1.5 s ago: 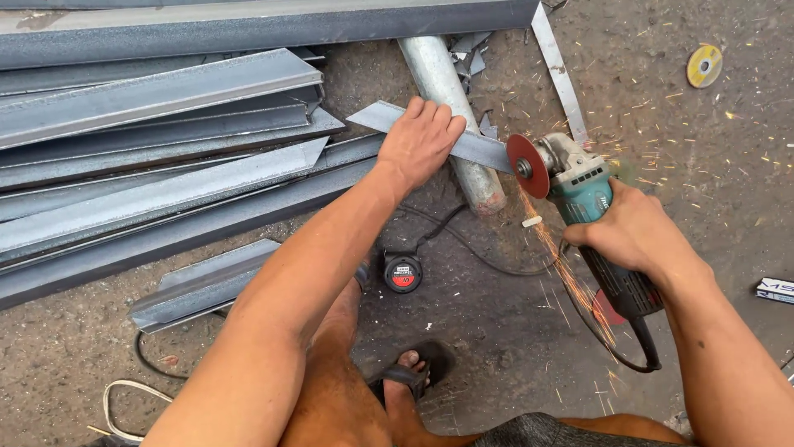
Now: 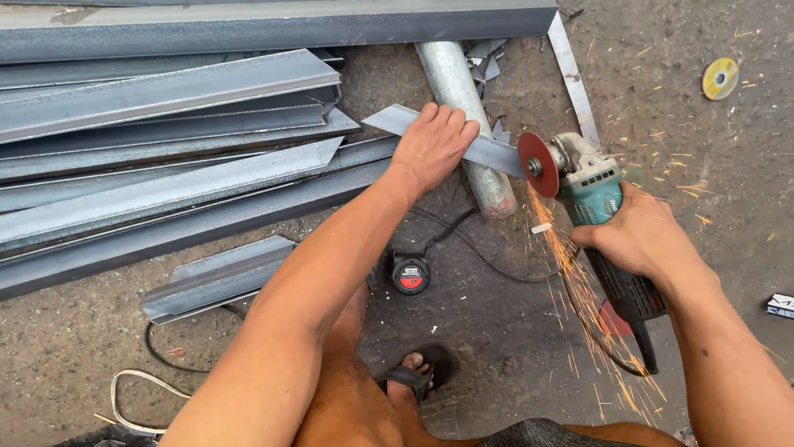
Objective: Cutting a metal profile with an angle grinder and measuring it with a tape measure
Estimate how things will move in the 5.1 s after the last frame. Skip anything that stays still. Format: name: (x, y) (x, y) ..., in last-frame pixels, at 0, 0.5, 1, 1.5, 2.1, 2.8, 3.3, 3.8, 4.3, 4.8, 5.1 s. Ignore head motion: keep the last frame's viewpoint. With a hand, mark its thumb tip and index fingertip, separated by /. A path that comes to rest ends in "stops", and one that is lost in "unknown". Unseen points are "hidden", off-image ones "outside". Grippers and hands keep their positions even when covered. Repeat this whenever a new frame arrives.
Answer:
teal angle grinder with red disc: (597, 207) (597, 205) (594, 208) (591, 207) (590, 210) (589, 208) (589, 204) (625, 214) (614, 229) (607, 228) (605, 222)
short mitred steel angle piece: (445, 139) (445, 138) (446, 139) (445, 139) (444, 139) (443, 139) (444, 140) (448, 137) (444, 129) (452, 117) (454, 117)
left hand: (457, 133)/(462, 137) (457, 132)/(461, 136) (456, 132)/(462, 136) (456, 132)/(462, 136) (457, 134)/(462, 137) (456, 134)/(462, 137) (458, 134)/(461, 137) (453, 135)/(460, 134) (452, 143)/(453, 117) (451, 148)/(460, 109) (443, 117)/(468, 101)
right hand: (578, 236)/(602, 221) (576, 236)/(602, 221) (577, 239)/(603, 222) (573, 238)/(600, 222) (575, 240)/(599, 225) (577, 240)/(599, 222) (571, 236)/(598, 213) (610, 238)/(637, 226) (600, 254)/(616, 241) (592, 249)/(610, 235) (589, 243)/(611, 231)

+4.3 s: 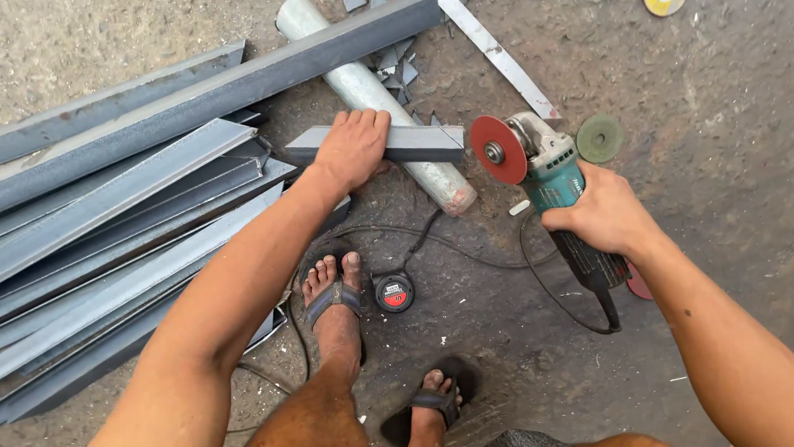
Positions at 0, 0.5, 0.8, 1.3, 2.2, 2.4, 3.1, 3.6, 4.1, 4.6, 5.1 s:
teal angle grinder with red disc: (558, 190) (556, 190) (550, 185) (539, 174) (533, 170) (531, 169) (531, 172) stops
left hand: (389, 154)/(379, 129) (387, 159)/(378, 121) (364, 133)/(383, 111) (374, 130)/(385, 102) stops
right hand: (550, 221)/(568, 201) (545, 217)/(564, 196) (539, 212)/(561, 192) (528, 200)/(551, 179) (521, 196)/(541, 170) (522, 194)/(541, 171) (520, 197)/(535, 170) (519, 198)/(534, 167) (517, 200)/(538, 174) stops

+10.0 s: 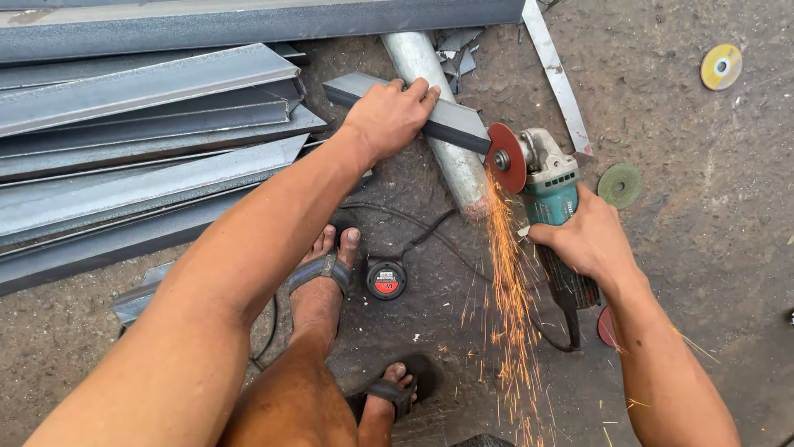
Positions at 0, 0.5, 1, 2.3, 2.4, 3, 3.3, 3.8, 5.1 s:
teal angle grinder with red disc: (552, 206) (547, 208) (543, 211) (544, 215) (542, 216) (542, 216) (557, 215) (585, 229) (569, 200)
short mitred steel angle piece: (408, 110) (407, 110) (407, 113) (406, 110) (406, 110) (407, 110) (405, 112) (406, 133) (411, 125)
left hand: (421, 113)/(436, 89) (419, 110)/(436, 88) (420, 111)/(435, 89) (420, 109)/(436, 88) (419, 109)/(436, 89) (417, 108)/(435, 87) (411, 109)/(419, 104) (417, 134)/(417, 134) (432, 149)/(425, 138)
right hand: (537, 231)/(561, 216) (533, 233)/(557, 218) (527, 236)/(549, 220) (526, 240)/(550, 225) (526, 241)/(550, 225) (526, 240)/(550, 227) (540, 236)/(563, 224) (559, 245)/(584, 232) (549, 220)/(585, 180)

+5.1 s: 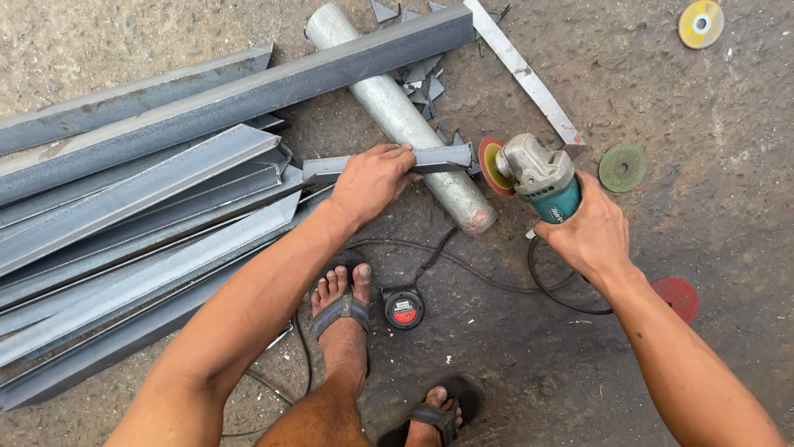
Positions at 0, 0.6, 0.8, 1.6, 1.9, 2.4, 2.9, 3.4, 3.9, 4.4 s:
teal angle grinder with red disc: (556, 202) (542, 204) (544, 199) (561, 188) (599, 194) (698, 246) (677, 270) (667, 272) stops
short mitred steel angle piece: (390, 161) (385, 162) (385, 161) (378, 133) (378, 133) (391, 123) (225, 320) (229, 340) stops
long steel angle bar: (230, 102) (230, 102) (230, 102) (230, 102) (230, 102) (230, 102) (216, 110) (202, 118) (188, 126) (219, 106)
galvanized steel pipe: (399, 118) (399, 118) (399, 118) (399, 118) (399, 118) (399, 118) (399, 118) (399, 118) (399, 118) (383, 127)
left hand: (416, 178)/(407, 169) (414, 172)/(402, 164) (415, 168)/(403, 160) (524, 285)/(508, 261) (552, 287)/(526, 250) (378, 154)/(377, 118) (235, 344)/(217, 311) (202, 332)/(180, 300) (303, 106)/(272, 76) (293, 91)/(274, 74)
right hand: (544, 224)/(573, 176) (529, 227)/(555, 178) (530, 222)/(558, 176) (539, 197)/(543, 185) (591, 200)/(568, 185) (704, 251)/(683, 232) (653, 266)/(680, 296) (641, 272)/(653, 295) (489, 259)/(521, 217) (423, 254)/(452, 226)

